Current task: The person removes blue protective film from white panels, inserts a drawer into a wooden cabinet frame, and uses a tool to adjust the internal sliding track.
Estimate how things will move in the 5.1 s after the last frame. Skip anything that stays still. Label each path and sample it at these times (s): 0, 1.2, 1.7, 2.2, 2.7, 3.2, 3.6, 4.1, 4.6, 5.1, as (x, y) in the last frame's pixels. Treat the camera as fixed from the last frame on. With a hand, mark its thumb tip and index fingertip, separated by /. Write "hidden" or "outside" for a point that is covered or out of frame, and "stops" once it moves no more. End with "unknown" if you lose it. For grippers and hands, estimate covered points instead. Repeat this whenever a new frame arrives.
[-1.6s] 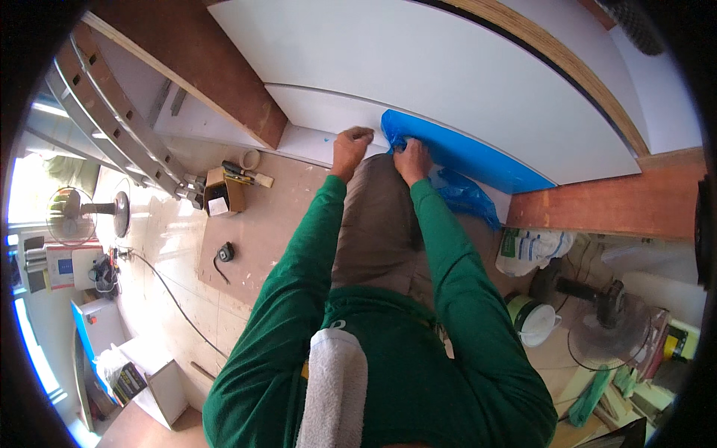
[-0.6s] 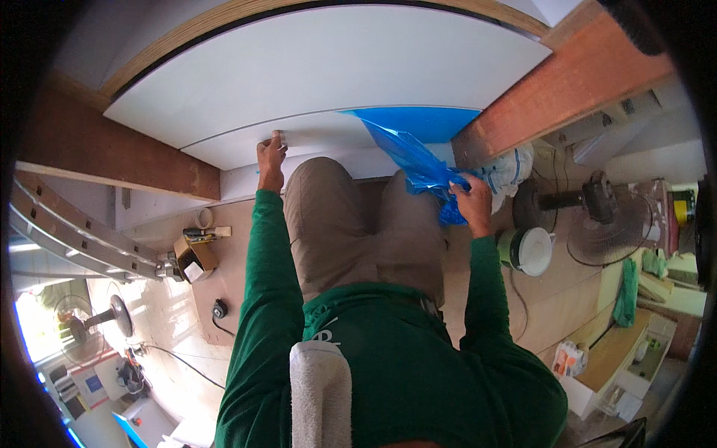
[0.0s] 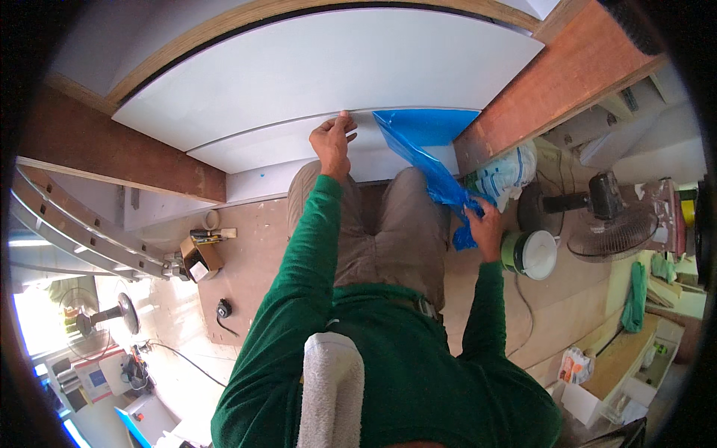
blue protective film: (428, 157) (464, 175) (497, 197) (522, 235) (569, 292) (399, 162) (367, 146) (461, 175) (368, 205) (389, 198)
left hand: (344, 113)/(349, 119) (344, 117)/(340, 123) (345, 117)/(341, 122) (349, 118)/(346, 123) (506, 288)/(540, 221) (346, 143)/(363, 136) (345, 143)/(357, 124) (394, 193)/(392, 162) (348, 175)/(372, 179) (380, 175)/(352, 141)
right hand: (467, 207)/(471, 198) (503, 226)/(510, 221) (529, 267)/(530, 264) (538, 319)/(538, 315) (569, 270)/(577, 253) (460, 177)/(459, 155) (399, 230)/(406, 175) (455, 170)/(475, 161) (359, 226)/(374, 187) (385, 191)/(380, 165)

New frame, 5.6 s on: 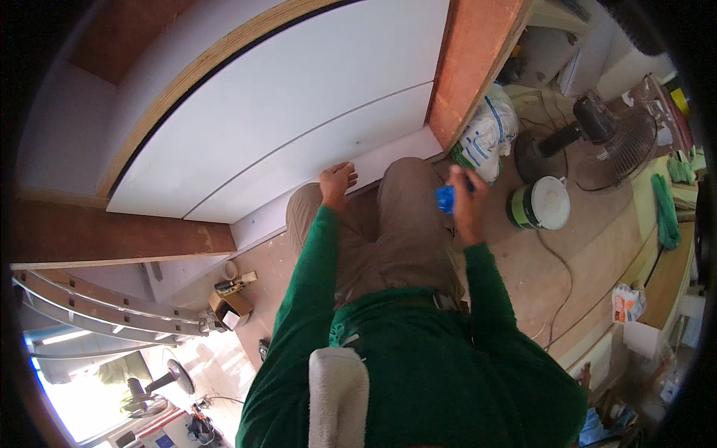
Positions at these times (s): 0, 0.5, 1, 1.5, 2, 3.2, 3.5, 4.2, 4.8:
blue protective film: (447, 198) (498, 277) (496, 253) (500, 254) (499, 243) (388, 205) (396, 191) (377, 204) (360, 215)
left hand: (351, 163)/(352, 163) (361, 147)/(363, 146) (267, 207)/(270, 208) (259, 222)/(255, 217) (256, 229)/(256, 229) (382, 221)/(380, 198) (388, 215)/(386, 200) (326, 201)/(356, 199) (333, 192)/(326, 175)
right hand: (456, 171)/(452, 181) (508, 254)/(504, 265) (503, 233)/(501, 236) (506, 233)/(504, 238) (506, 222)/(504, 228) (388, 166)/(388, 185) (399, 154)/(401, 175) (340, 209)/(341, 204) (363, 189)/(347, 185)

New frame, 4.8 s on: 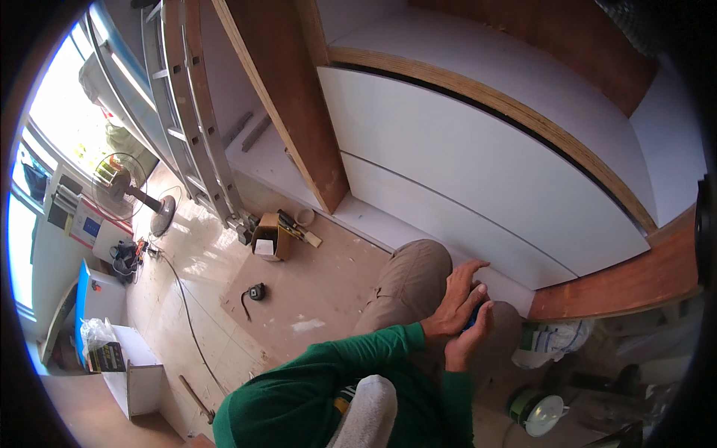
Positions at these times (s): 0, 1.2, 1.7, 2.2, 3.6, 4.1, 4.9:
blue protective film: (474, 315) (484, 302) (421, 275) (435, 285) outside outside (86, 282)
left hand: (482, 285)/(485, 267) (389, 266)/(388, 269) (425, 266)/(439, 261) (438, 258)/(437, 276) (200, 423)/(291, 420) (153, 447)/(157, 445) outside
right hand: (495, 302)/(482, 285) (500, 280)/(488, 288) (429, 289)/(437, 251) (460, 292)/(465, 249) (209, 426)/outside outside (80, 292)/(90, 267)

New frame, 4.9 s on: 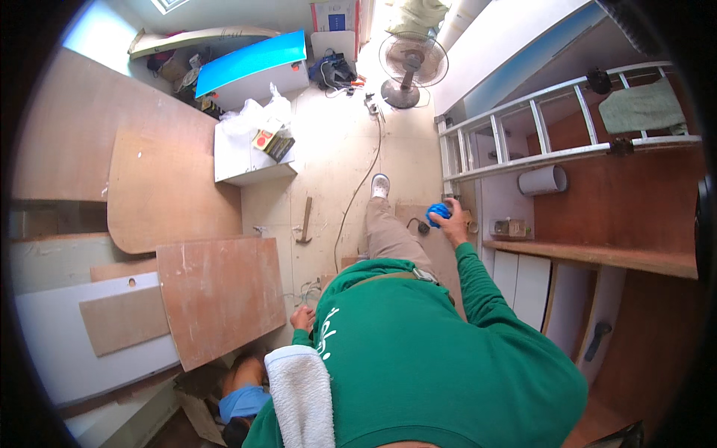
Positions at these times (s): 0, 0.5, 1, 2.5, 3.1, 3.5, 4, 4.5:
blue protective film: (438, 214) (390, 116) (353, 51) outside outside hidden hidden hidden
left hand: (308, 306)/(306, 302) (319, 140)/(320, 142) (354, 42)/(354, 50) outside outside outside outside (320, 16)/(321, 17)
right hand: (431, 215)/(442, 204) (387, 123)/(390, 107) (352, 56)/(355, 41) outside outside outside (394, 6)/(396, 7) (354, 111)/(352, 113)

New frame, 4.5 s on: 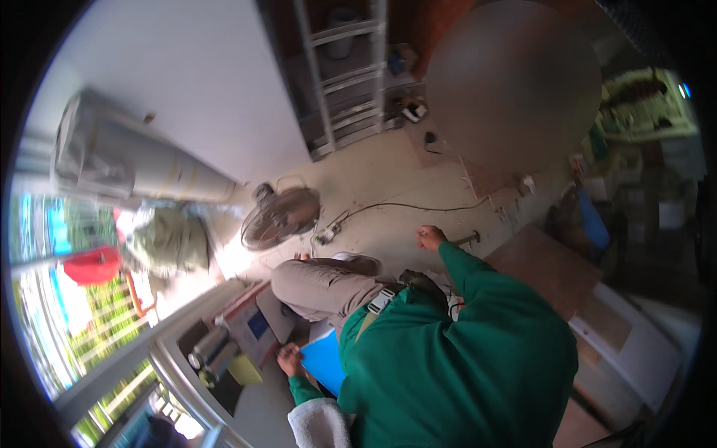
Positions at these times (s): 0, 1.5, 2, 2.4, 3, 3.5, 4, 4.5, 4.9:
left hand: (297, 345)/(294, 343) (434, 124)/(434, 125) (488, 72)/(486, 74) (472, 75)/(473, 78) (475, 36)/(474, 33) (467, 35)/(463, 25) (467, 33)/(466, 25) (464, 32)/(463, 26) (459, 34)/(460, 32)
right hand: (416, 233)/(415, 235) (500, 212)/(497, 212) (548, 111)/(547, 108) (534, 98)/(532, 97) (532, 76)/(530, 76) (509, 39)/(505, 31) (502, 36)/(499, 30) stops

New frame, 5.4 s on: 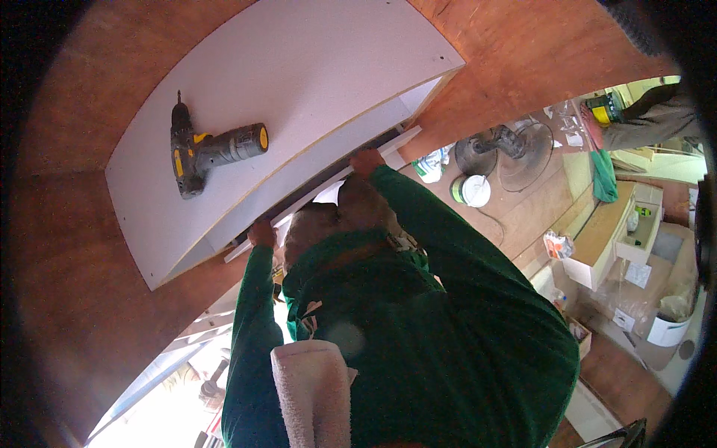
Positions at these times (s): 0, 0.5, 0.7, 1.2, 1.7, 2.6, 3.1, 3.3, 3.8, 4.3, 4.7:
white drawer: (319, 187) (321, 189) (327, 189) (330, 201) (338, 219) (374, 266) (422, 288) (436, 294) (448, 318) (413, 375) (362, 423)
left hand: (275, 228)/(268, 215) (276, 234)/(270, 228) (281, 230)/(278, 225) (291, 254)/(291, 251) (310, 289)/(309, 286) (323, 337)/(320, 324) (360, 306)/(366, 291) (387, 296)/(394, 282) (455, 284)/(466, 279) (459, 360)/(465, 361) (409, 436)/(411, 438)
right hand: (356, 164)/(356, 162) (359, 171)/(361, 171) (371, 172)/(372, 171) (389, 198)/(389, 194) (402, 227)/(402, 219) (426, 303)/(429, 301) (453, 337)/(454, 335) (457, 345)/(456, 344) (440, 363)/(441, 365) (390, 405)/(387, 407) (328, 439)/(322, 438)

